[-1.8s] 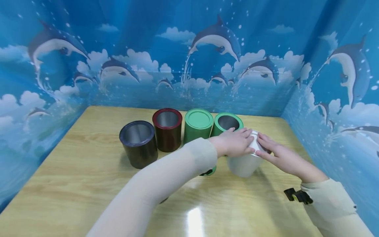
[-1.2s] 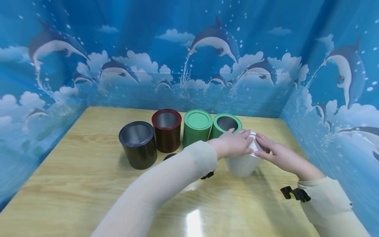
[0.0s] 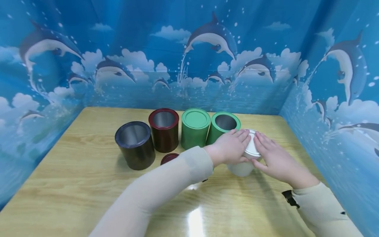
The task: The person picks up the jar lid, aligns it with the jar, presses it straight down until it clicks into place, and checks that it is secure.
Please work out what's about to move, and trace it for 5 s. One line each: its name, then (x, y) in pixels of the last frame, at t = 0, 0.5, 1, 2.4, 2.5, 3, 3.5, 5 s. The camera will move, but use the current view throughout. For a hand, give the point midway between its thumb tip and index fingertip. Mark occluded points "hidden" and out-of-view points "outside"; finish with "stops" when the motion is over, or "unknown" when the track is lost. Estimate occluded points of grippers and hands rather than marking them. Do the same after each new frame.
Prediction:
left hand: (251, 148) (249, 148) (249, 148) (246, 159) (246, 159) (251, 154) (251, 153) (212, 163)
right hand: (251, 149) (252, 151) (252, 151) (254, 154) (254, 154) (252, 151) (251, 150) (226, 160)

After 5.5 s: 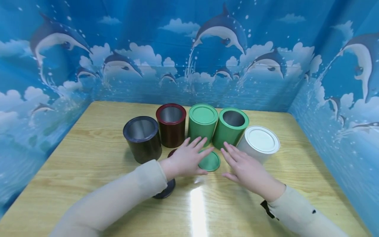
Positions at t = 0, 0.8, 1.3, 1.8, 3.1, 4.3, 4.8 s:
green round lid: (209, 161) (209, 161) (209, 161) (209, 160) (208, 158) (223, 137) (233, 125)
left hand: (211, 161) (208, 165) (207, 164) (207, 164) (206, 164) (219, 143) (229, 131)
right hand: (222, 163) (213, 165) (212, 165) (211, 164) (212, 163) (227, 144) (237, 131)

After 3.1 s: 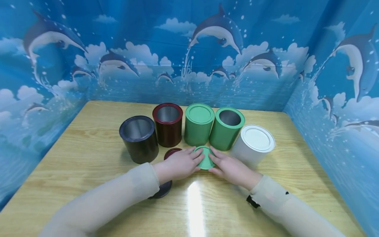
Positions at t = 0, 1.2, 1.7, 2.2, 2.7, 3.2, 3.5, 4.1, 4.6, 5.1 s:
green round lid: (205, 157) (219, 136) (229, 124) (231, 117) stops
left hand: (202, 163) (215, 142) (225, 130) (229, 122) unknown
right hand: (208, 162) (223, 143) (233, 130) (236, 122) (235, 119) (234, 118) (234, 118) (235, 119) (234, 119) (231, 120)

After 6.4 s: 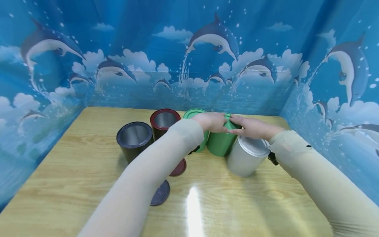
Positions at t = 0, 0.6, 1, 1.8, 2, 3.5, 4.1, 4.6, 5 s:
right hand: (228, 124) (227, 122) (228, 123) (228, 128) (228, 128) (231, 129) (230, 130) (230, 135) (230, 137)

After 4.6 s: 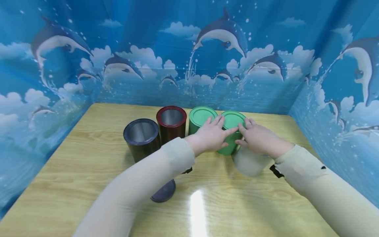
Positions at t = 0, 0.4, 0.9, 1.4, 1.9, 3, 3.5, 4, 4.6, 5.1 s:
right hand: (237, 134) (237, 136) (237, 130) (233, 130) (234, 130) (235, 135) (236, 136) (230, 137) (215, 146) (203, 155)

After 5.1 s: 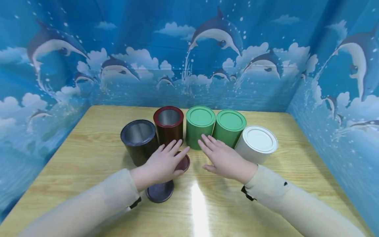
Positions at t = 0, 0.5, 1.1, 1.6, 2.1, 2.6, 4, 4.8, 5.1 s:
dark red round lid: (180, 163) (180, 163) (178, 163) (178, 163) (179, 161) (179, 158) (178, 137) (174, 130) (173, 127)
left hand: (187, 161) (180, 168) (178, 168) (178, 167) (178, 166) (178, 164) (177, 143) (173, 136) (172, 133)
right hand: (200, 155) (191, 162) (182, 165) (179, 164) (179, 164) unknown

